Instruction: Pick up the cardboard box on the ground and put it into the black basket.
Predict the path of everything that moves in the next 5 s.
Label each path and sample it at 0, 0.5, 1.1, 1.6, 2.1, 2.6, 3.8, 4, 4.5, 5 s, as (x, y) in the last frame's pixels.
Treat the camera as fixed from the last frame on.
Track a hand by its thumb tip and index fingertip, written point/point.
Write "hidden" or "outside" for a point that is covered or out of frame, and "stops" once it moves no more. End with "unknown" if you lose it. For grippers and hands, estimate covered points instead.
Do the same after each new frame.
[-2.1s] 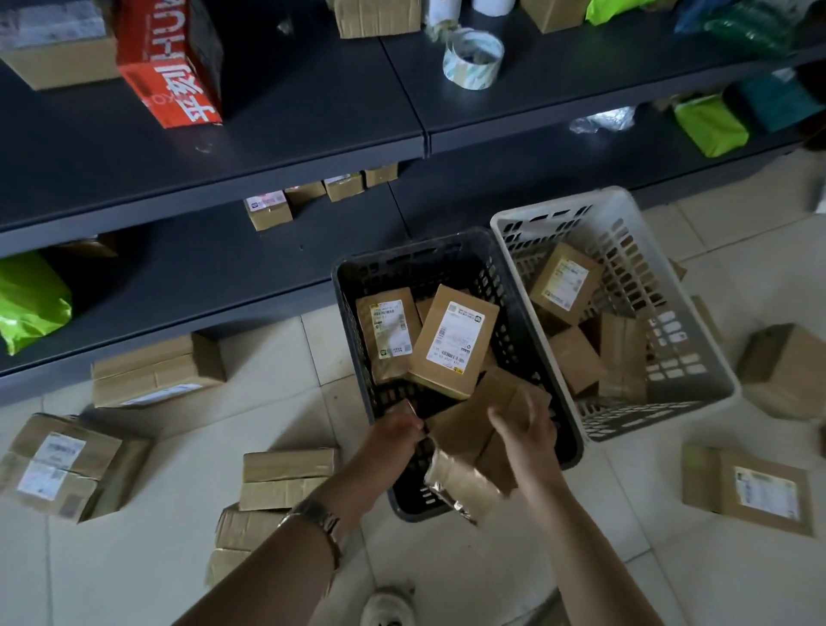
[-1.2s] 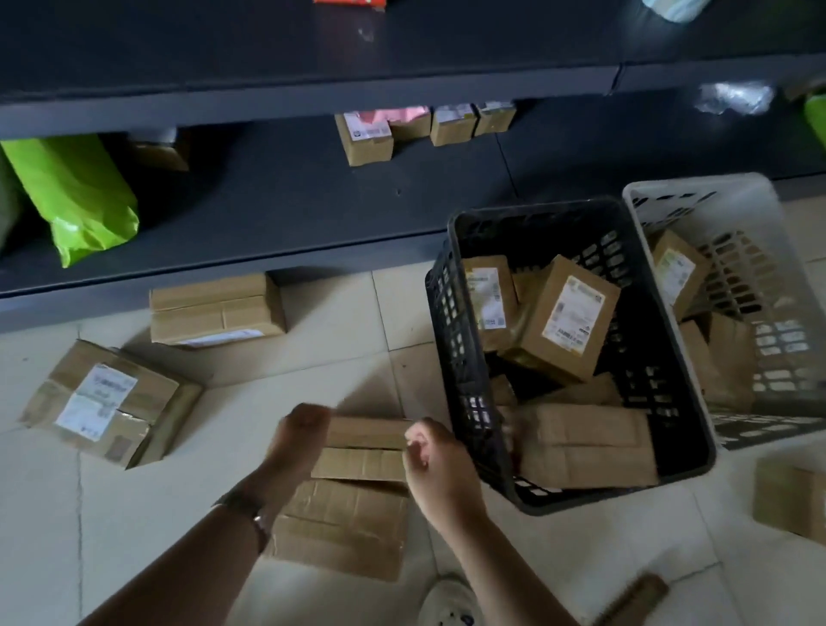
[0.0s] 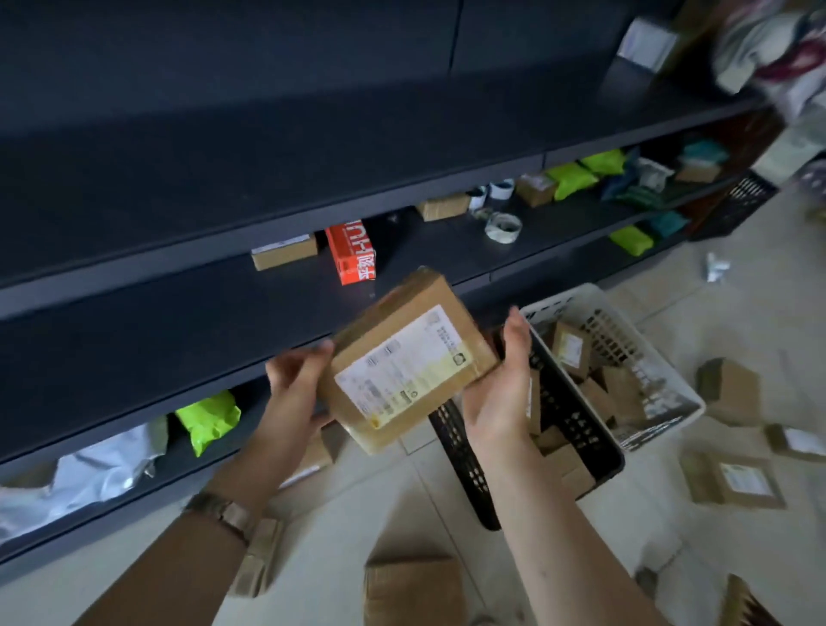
cardboard box with yellowish tape and label: (407, 361) (486, 392) (472, 381) stops
oblong cardboard box with red-marked label: (413, 594) (413, 594) (413, 594) (413, 594) (413, 594) (400, 582) (517, 379) (524, 382) stops
left hand: (328, 342)/(319, 358) (480, 408)/(463, 391) (497, 409)/(479, 382) (447, 423)/(449, 412) (375, 584)/(380, 581) (348, 562)/(355, 562) (496, 368)/(476, 347) (503, 363)/(491, 351) (398, 403)/(403, 392) (170, 586)/(168, 590)
right hand: (495, 315)/(492, 307) (487, 376)/(512, 378) (495, 374)/(501, 373) (492, 384)/(490, 375) (450, 544)/(451, 531) (447, 553)/(448, 567) (557, 361)/(562, 359) (568, 375)/(578, 366) (482, 365)/(491, 354) (315, 485)/(321, 466)

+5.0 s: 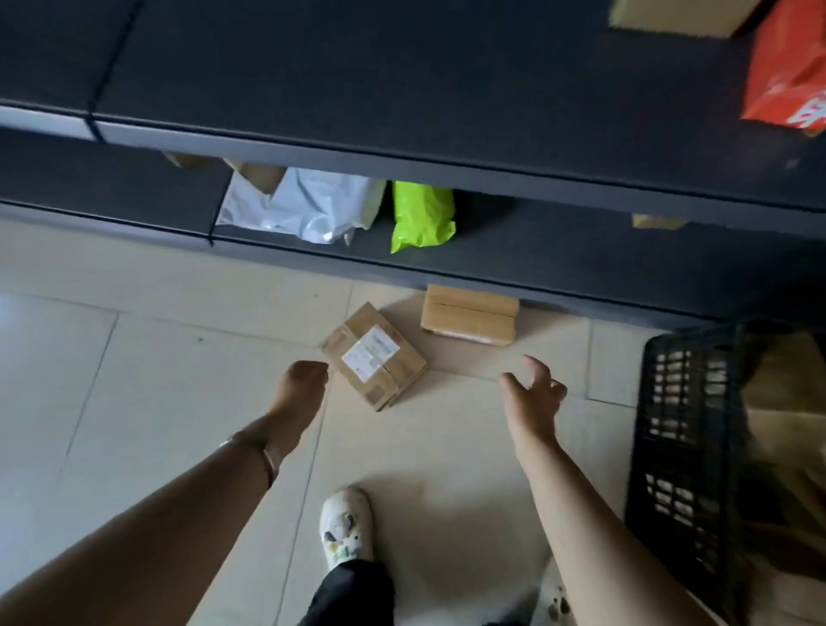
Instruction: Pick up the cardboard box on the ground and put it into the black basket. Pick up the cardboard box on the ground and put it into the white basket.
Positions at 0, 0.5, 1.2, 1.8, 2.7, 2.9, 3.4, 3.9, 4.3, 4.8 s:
cardboard box with label and QR code: (373, 355) (373, 355) (453, 385) outside outside outside stops
cardboard box with handwritten number and label: (470, 315) (470, 315) (470, 315) (470, 315) (470, 315) (470, 315) (470, 315) (463, 319) (542, 351) outside
left hand: (327, 372)/(324, 376) (320, 370)/(319, 360) (408, 340)/(407, 342) unknown
right hand: (509, 380)/(522, 360) (406, 365)/(432, 366) (514, 413)/(528, 424) outside outside outside (699, 322)/(704, 314) (526, 317)/(515, 326) (691, 335)/(626, 360) outside

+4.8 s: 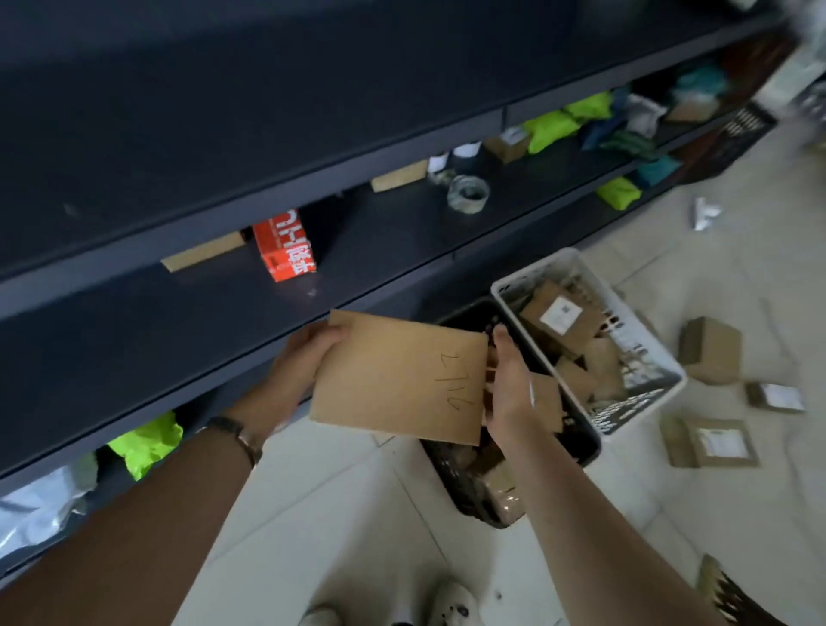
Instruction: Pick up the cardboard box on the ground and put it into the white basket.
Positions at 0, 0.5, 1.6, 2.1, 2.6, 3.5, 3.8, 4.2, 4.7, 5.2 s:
cardboard box with handwritten number and label: (400, 377) (595, 359) (563, 311) (551, 303) stops
cardboard box with yellow-tinted label: (710, 443) (710, 443) (710, 443) (710, 443) (709, 435) (676, 303) (605, 355) (626, 366) stops
small brown cardboard box with label: (605, 292) (605, 292) (605, 292) (605, 292) (605, 292) (605, 292) (605, 292) (605, 292) (605, 292) (624, 269)
left hand: (346, 323)/(344, 325) (600, 312)/(602, 307) (613, 281)/(608, 283) (729, 357)/(738, 359) (694, 398)/(690, 409) (669, 277)/(656, 286) (604, 319)/(589, 318) (631, 275)/(640, 263) (606, 300)/(595, 309) (633, 280)/(608, 284)
right hand: (494, 328)/(478, 343) (744, 326)/(711, 335) (701, 318)/(689, 321) (771, 402)/(766, 407) (740, 405)/(732, 415) (752, 270)/(725, 281) (659, 314)/(657, 316) (672, 294)/(671, 297) (626, 278)/(618, 277) (636, 258)/(631, 263)

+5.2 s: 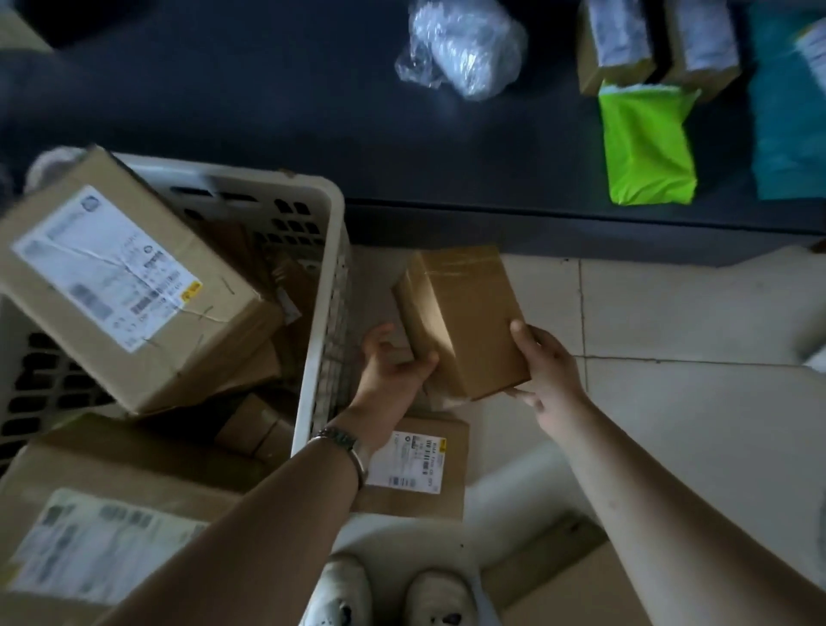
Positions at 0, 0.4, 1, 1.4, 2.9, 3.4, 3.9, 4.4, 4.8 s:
small brown cardboard box with label: (462, 323) (539, 286) outside outside hidden hidden outside stops
cardboard box with yellow-taped side and label: (413, 467) (413, 467) (413, 467) (413, 467) (413, 467) (442, 452) (722, 231) hidden hidden
left hand: (444, 358)/(404, 330) (422, 270)/(467, 316) unknown
right hand: (515, 319)/(512, 325) (650, 261)/(600, 247) unknown

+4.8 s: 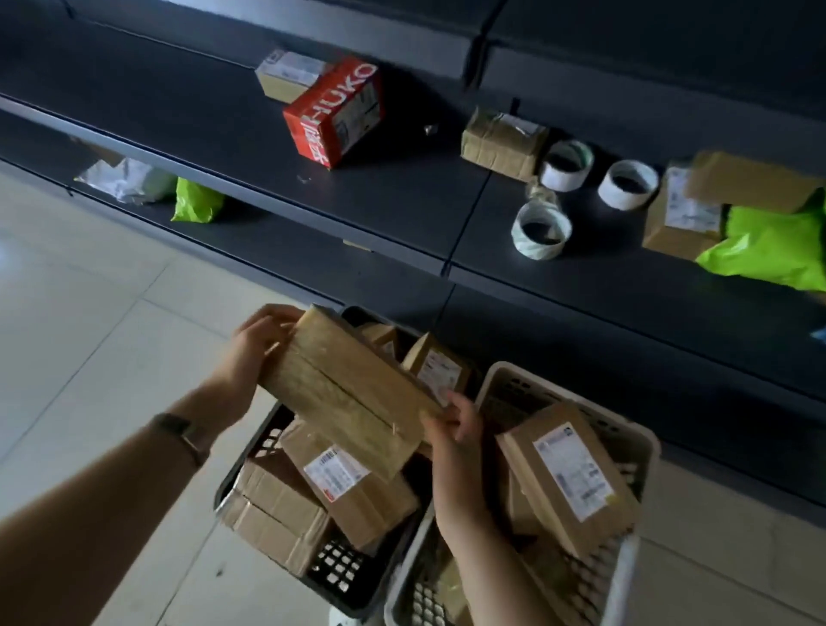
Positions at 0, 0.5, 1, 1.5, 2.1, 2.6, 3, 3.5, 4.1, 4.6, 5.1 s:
cardboard box with yellow-taped side and label: (351, 391) (358, 343) (370, 325) (364, 332) (515, 498) (534, 560) stops
left hand: (281, 346)/(306, 322) (302, 373)/(294, 352) (315, 330)/(319, 304) (318, 306)/(319, 306) (468, 460)/(464, 460) outside/(576, 569) outside outside outside outside (692, 624)/(677, 575)
right hand: (421, 407)/(436, 389) (377, 360)/(388, 357) (382, 378)/(399, 355) (397, 360)/(416, 351) (644, 541)/(621, 537) outside outside outside outside outside outside

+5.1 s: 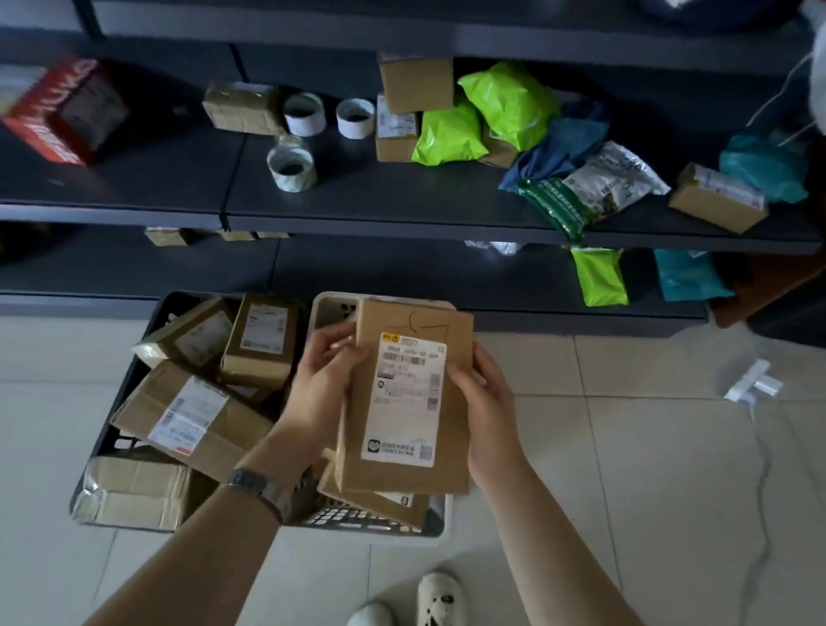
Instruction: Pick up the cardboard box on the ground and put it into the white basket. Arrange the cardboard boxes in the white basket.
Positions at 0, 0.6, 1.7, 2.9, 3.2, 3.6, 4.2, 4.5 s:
cardboard box with hole and pen mark: (408, 398) (361, 367) (340, 325) (327, 332) (338, 337) (348, 339) (320, 368) (287, 418)
left hand: (362, 348)/(358, 330) (317, 341)/(323, 325) (319, 350)/(322, 325) (268, 325)/(284, 312) (292, 307)/(296, 294) (302, 305)/(311, 288) (283, 351)/(285, 349) (234, 397)/(251, 357)
right hand: (448, 363)/(443, 349) (415, 339)/(402, 335) (355, 372)/(368, 339) (359, 340)/(381, 326) (397, 332)/(384, 342) (390, 330)/(394, 328) (343, 366)/(346, 358) (313, 424)/(331, 397)

